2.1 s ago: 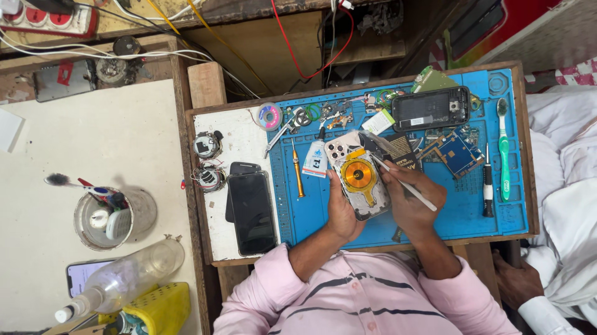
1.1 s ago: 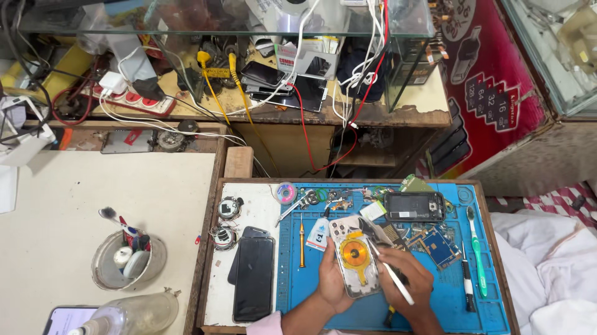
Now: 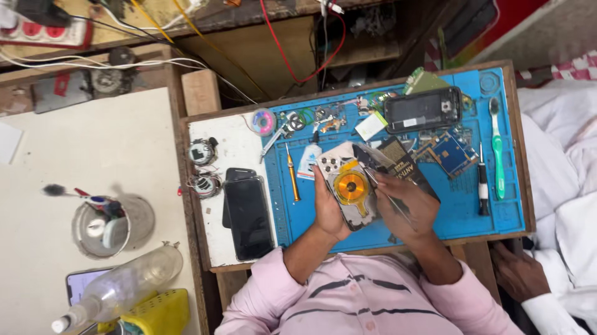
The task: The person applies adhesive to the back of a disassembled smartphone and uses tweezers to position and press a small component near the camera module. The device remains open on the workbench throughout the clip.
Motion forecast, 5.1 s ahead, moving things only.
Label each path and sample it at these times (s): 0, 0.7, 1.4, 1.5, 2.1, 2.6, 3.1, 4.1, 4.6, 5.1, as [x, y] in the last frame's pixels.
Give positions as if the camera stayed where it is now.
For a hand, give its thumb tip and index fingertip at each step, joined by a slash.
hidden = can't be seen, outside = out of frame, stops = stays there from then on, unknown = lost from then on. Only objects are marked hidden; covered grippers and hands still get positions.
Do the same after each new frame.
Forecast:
opened smartphone with exposed copper charging coil: [350, 187] [351, 186] [352, 187] [351, 187] [356, 192] [355, 190] [354, 188] [357, 169] [356, 177] [352, 179]
metal tweezers: [387, 195] [398, 188] [403, 190] [400, 190] [398, 194] [401, 192] [401, 188] [389, 174] [399, 179] [394, 181]
left hand: [314, 169]/[356, 161] [309, 167]/[359, 161] [313, 165]/[362, 162] [311, 168]/[362, 163] [316, 171]/[366, 166] [315, 169]/[367, 167] [316, 166]/[368, 165] [320, 131]/[369, 122] [321, 146]/[367, 140] [318, 156]/[365, 156]
right hand: [380, 190]/[384, 185] [386, 184]/[388, 177] [392, 187]/[394, 180] [388, 185]/[390, 179] [383, 183]/[387, 177] [385, 181]/[384, 175] [383, 181]/[384, 171] [381, 165]/[382, 167] [383, 170]/[386, 166] [386, 181]/[387, 173]

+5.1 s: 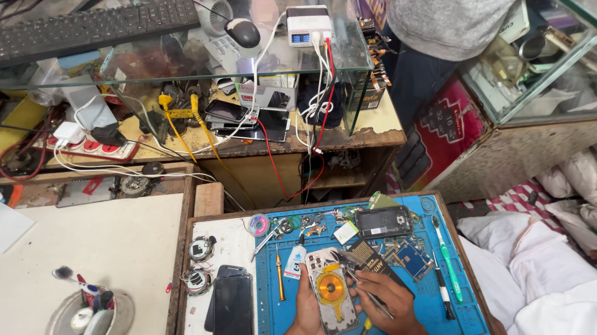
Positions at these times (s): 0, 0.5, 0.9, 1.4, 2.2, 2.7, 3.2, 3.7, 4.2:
opened smartphone with exposed copper charging coil: [330, 289] [330, 289] [329, 296] [331, 300] [334, 296] [337, 298] [337, 304] [330, 305] [329, 303]
metal tweezers: [368, 292] [365, 293] [366, 304] [364, 302] [378, 291] [379, 286] [383, 284] [378, 294] [382, 297]
left hand: [300, 265]/[340, 267] [297, 267]/[337, 267] [297, 278]/[334, 272] [295, 279]/[336, 275] [298, 273]/[347, 274] [301, 273]/[351, 275] [302, 278]/[352, 281] [295, 281]/[344, 283] [293, 281]/[339, 281]
right hand: [360, 292]/[360, 284] [357, 294]/[357, 285] [355, 297]/[360, 294] [355, 294]/[359, 290] [373, 286]/[370, 281] [380, 282]/[376, 277] [387, 278]/[380, 274] [376, 292]/[373, 286] [371, 296]/[375, 287]

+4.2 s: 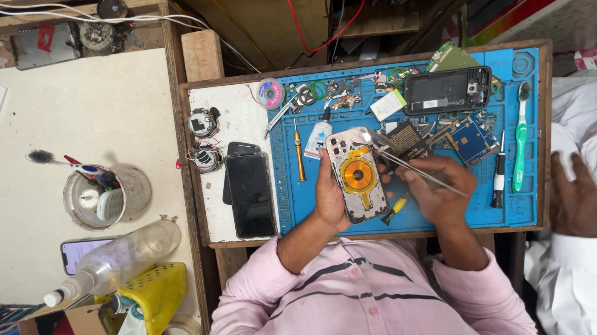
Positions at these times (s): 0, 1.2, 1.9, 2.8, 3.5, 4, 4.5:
metal tweezers: [422, 172] [398, 183] [408, 181] [412, 182] [405, 180] [409, 186] [403, 184]
left hand: [317, 151]/[372, 153] [327, 151]/[374, 150] [327, 151]/[378, 147] [326, 152]/[381, 159] [323, 149]/[376, 156] [330, 152]/[379, 161] [328, 149]/[375, 156]
right hand: [408, 170]/[415, 162] [389, 176]/[386, 167] [400, 173]/[397, 165] [405, 169]/[398, 169] [397, 174]/[390, 166] [399, 176]/[397, 170] [392, 172]/[389, 165]

